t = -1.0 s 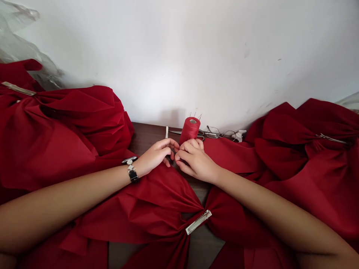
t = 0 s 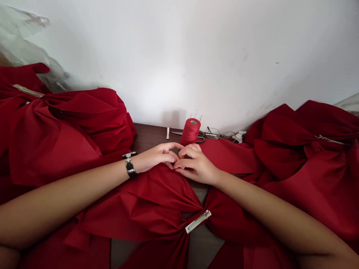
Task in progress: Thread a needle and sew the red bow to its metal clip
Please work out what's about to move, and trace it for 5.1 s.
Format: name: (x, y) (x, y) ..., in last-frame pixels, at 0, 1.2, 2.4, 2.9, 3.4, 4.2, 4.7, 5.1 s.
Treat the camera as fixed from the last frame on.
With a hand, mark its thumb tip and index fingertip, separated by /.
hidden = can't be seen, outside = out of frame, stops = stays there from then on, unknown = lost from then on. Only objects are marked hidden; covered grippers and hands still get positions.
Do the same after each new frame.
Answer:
sewing needle with red thread: (174, 165) (179, 152) (178, 154) (176, 153) (179, 153) stops
left hand: (179, 160)/(185, 151) (178, 148)/(178, 144) (177, 149)/(176, 150) (177, 151)/(171, 149) (179, 153)/(170, 151) (180, 156)/(169, 150) (179, 154)/(168, 148) (179, 153)/(169, 147)
right hand: (176, 169)/(174, 168) (179, 158)/(179, 158) (183, 157)/(181, 157) (182, 157)/(179, 156) (184, 153)/(182, 155) (182, 156)/(183, 155) (181, 156)/(180, 154) (182, 152)/(182, 152)

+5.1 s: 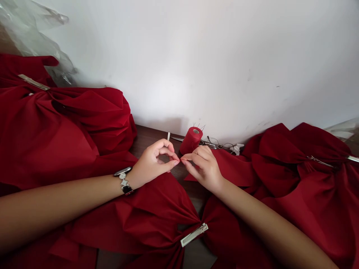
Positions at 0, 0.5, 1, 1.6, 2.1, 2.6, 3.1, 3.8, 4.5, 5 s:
left hand: (181, 161)/(171, 154) (181, 160)/(171, 154) (182, 165)/(178, 159) (181, 162)/(175, 158) (179, 160)/(177, 152) (178, 154)/(173, 148) (181, 161)/(175, 156) (182, 163)/(176, 157) (183, 161)/(176, 154) (183, 160)/(176, 152)
right hand: (184, 160)/(183, 160) (184, 160)/(182, 159) (185, 160)/(183, 160) (180, 162)/(181, 163) (181, 166)/(182, 169) (186, 161)/(184, 163) stops

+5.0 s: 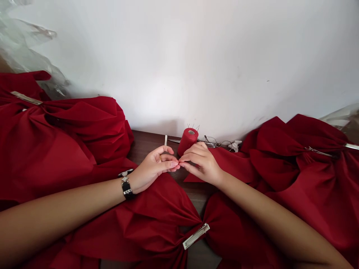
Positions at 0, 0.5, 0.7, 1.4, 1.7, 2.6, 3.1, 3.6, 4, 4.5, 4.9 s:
left hand: (179, 162)/(173, 155) (176, 159)/(169, 151) (177, 159)/(170, 151) (180, 162)/(172, 154) (180, 162)/(172, 153) (180, 160)/(172, 155) (179, 160)/(179, 161) (181, 162)/(180, 163) stops
right hand: (181, 163)/(181, 162) (182, 159)/(180, 160) (183, 157)/(181, 158) (182, 157)/(182, 157) (183, 157)/(182, 157) (181, 157)/(181, 158) (182, 156)/(181, 158) (181, 158)/(180, 159) stops

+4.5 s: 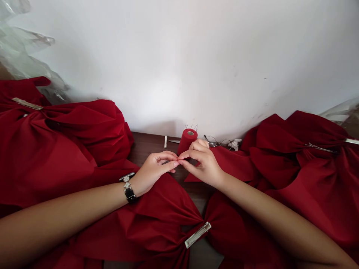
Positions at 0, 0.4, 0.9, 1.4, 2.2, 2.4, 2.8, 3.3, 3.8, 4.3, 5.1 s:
right hand: (179, 160)/(179, 159) (179, 161)/(177, 159) (187, 161)/(182, 155) (181, 165)/(178, 160) stops

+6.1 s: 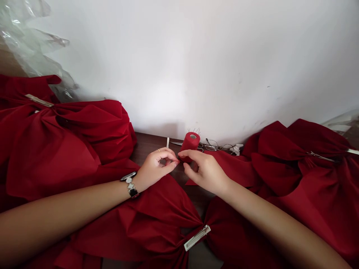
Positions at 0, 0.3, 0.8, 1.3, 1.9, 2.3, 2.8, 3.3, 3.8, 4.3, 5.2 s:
sewing needle with red thread: (179, 161) (180, 162) (180, 162) (180, 161) (182, 163) (182, 164) (180, 163) (182, 162) (182, 163) (188, 162) (185, 163)
left hand: (178, 162)/(177, 164) (178, 163)/(176, 166) (179, 164)/(177, 166) (177, 162)/(176, 164) (184, 162)/(181, 166) (183, 164)/(181, 167) (184, 166)/(179, 167) (184, 165)/(178, 165) (182, 166)/(177, 168) (185, 172)/(176, 174) (185, 171)/(181, 173)
right hand: (186, 164)/(179, 157) (183, 166)/(181, 165) (184, 164)/(182, 165) (184, 165)/(183, 166) (183, 165)/(181, 167) (183, 165)/(179, 167) (183, 167)/(177, 164) (185, 163)/(181, 163) (187, 162)/(184, 162) (194, 157)/(190, 160) (191, 161)/(187, 161)

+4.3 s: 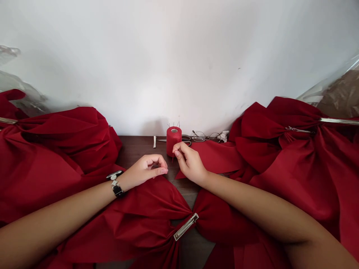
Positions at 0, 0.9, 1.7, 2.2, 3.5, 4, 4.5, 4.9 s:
red fabric bow with metal clip: (176, 223) (176, 223) (176, 223) (176, 223) (176, 223) (191, 205) (177, 175) (163, 184)
spool of red thread: (174, 139) (174, 139) (174, 139) (171, 140) (162, 134) stops
sewing needle with red thread: (173, 158) (169, 159) (182, 139) (173, 147) hidden hidden (333, 89) (208, 203)
left hand: (169, 168)/(163, 171) (170, 167)/(167, 170) (163, 160)/(154, 163) (175, 152)/(171, 135) (160, 142)/(149, 128) (200, 219)/(199, 194) (172, 168)/(187, 161) (154, 175)/(173, 161)
right hand: (176, 152)/(175, 155) (174, 156)/(172, 157) (187, 142)/(184, 139) (176, 146)/(178, 148) unknown

